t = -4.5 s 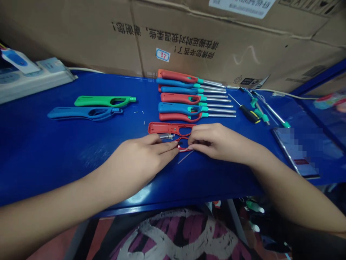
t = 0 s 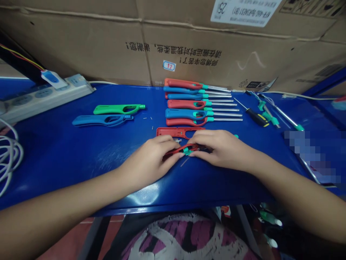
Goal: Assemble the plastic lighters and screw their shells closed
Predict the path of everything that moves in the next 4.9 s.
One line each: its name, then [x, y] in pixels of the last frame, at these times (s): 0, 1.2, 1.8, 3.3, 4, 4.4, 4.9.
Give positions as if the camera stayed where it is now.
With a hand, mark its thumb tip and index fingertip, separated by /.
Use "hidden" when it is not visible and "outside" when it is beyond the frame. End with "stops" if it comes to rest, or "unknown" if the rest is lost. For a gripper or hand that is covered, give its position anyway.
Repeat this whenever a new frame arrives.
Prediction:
red lighter shell half with wiring: [177, 151] [182, 154] [175, 158] [181, 153] stops
clear lighter fuel tank: [177, 140] [177, 140] [170, 142] [179, 147] [179, 148] [181, 150] [181, 146]
left hand: [182, 155]/[182, 154] [182, 155]/[183, 148] [170, 144]/[169, 143] [180, 149]/[181, 151] [180, 151]/[182, 151] [183, 152]/[185, 152] [183, 148]/[188, 146]
right hand: [191, 155]/[188, 148] [196, 145]/[190, 134] [197, 160]/[193, 161] [191, 148]/[189, 150] [191, 148]/[190, 151] [192, 146]/[193, 151] [191, 145]/[193, 149]

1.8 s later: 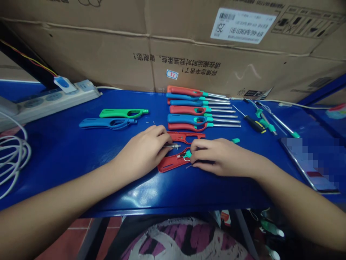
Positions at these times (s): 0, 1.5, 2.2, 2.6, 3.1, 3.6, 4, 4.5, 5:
red lighter shell half with wiring: [176, 161] [182, 156] stops
clear lighter fuel tank: [171, 146] [180, 150] [180, 151] [182, 154] [182, 150] [182, 150] [183, 152] [179, 152] [182, 150]
left hand: [171, 147]/[171, 146] [181, 152]/[181, 154] [181, 154]/[183, 154] [184, 155]/[186, 155] [184, 152]/[189, 150] [185, 154]/[190, 153] [186, 154]/[190, 153] stops
right hand: [197, 164]/[193, 165] [192, 152]/[190, 154] [192, 152]/[191, 155] [192, 150]/[194, 155] [191, 148]/[193, 152] [190, 151]/[191, 153] [191, 150]/[191, 153] [189, 147]/[194, 151] [190, 146]/[192, 149]

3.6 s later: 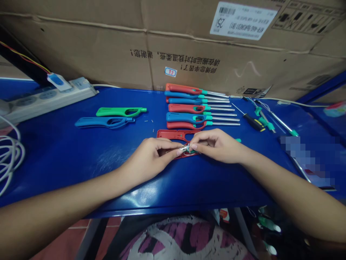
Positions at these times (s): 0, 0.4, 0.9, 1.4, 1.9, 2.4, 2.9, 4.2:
clear lighter fuel tank: [181, 149] [182, 151] [178, 151] [181, 149] [179, 147] [178, 149] [175, 154] [175, 155]
left hand: [184, 153]/[189, 152] [185, 153]/[189, 152] [185, 153]/[185, 151] [186, 150]/[187, 150] [183, 150]/[185, 147] [183, 151]/[186, 147] [177, 155]/[179, 152] [174, 156]/[175, 158]
right hand: [190, 150]/[190, 152] [190, 149]/[190, 152] [188, 146]/[193, 150] [189, 145]/[191, 148] [190, 145]/[193, 147] [188, 148]/[192, 149] [189, 138]/[190, 141] [197, 167]/[179, 156]

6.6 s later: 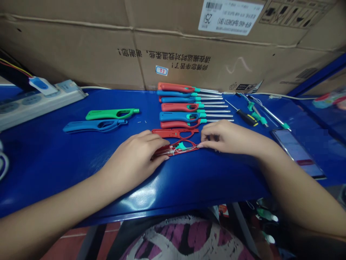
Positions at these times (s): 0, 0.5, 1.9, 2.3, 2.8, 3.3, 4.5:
metal lighter barrel with teal tip: [212, 142] hidden hidden hidden hidden hidden [205, 147]
right hand: [198, 148]/[208, 147] [196, 150]/[208, 146] [202, 150]/[177, 152] [200, 148]/[184, 141] [204, 149]/[177, 152] [204, 149]/[177, 153] [199, 137]/[192, 135]

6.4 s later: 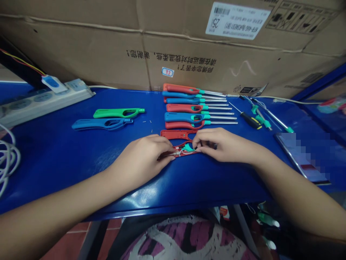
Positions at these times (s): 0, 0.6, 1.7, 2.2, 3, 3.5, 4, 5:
left hand: [173, 156]/[177, 154] [173, 156]/[176, 154] [179, 153]/[184, 144] [179, 158]/[191, 152] [177, 158]/[191, 154] [174, 159]/[190, 153] [174, 158]/[192, 154] [175, 145]/[182, 134]
right hand: [199, 149]/[196, 152] [200, 149]/[195, 149] [198, 136]/[198, 133] [200, 150]/[198, 153] [200, 150]/[196, 154] [199, 150]/[196, 155] [197, 151]/[196, 156] [198, 137]/[198, 137]

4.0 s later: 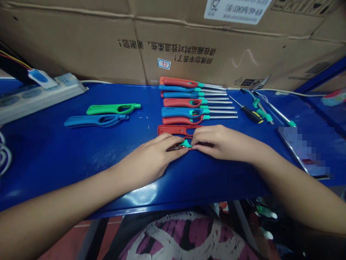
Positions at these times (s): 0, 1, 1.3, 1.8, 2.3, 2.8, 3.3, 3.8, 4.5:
red lighter shell half with wiring: [181, 147] [179, 150] [179, 150] [177, 151] [178, 151] [180, 148] [177, 140] [171, 147] [172, 140]
red lighter shell cover half: [178, 130] [181, 135] [179, 142] [177, 146] [178, 146] [180, 144] [177, 136] [172, 143] [172, 136]
metal lighter barrel with teal tip: hidden [211, 145] [208, 147] hidden hidden hidden hidden [229, 128] hidden
left hand: [172, 155]/[190, 151] [172, 142]/[179, 129] [172, 149]/[176, 138] [169, 154]/[169, 147] [170, 157]/[170, 148] [175, 152]/[172, 144] [168, 141]/[172, 130] [165, 154]/[158, 153] [161, 145]/[160, 141]
right hand: [195, 148]/[195, 152] [196, 132]/[197, 132] [193, 136]/[188, 133] [189, 152]/[184, 140] [190, 154]/[186, 141] [194, 149]/[192, 146] [191, 136]/[190, 139] [183, 143]/[178, 146] [190, 138]/[192, 136]

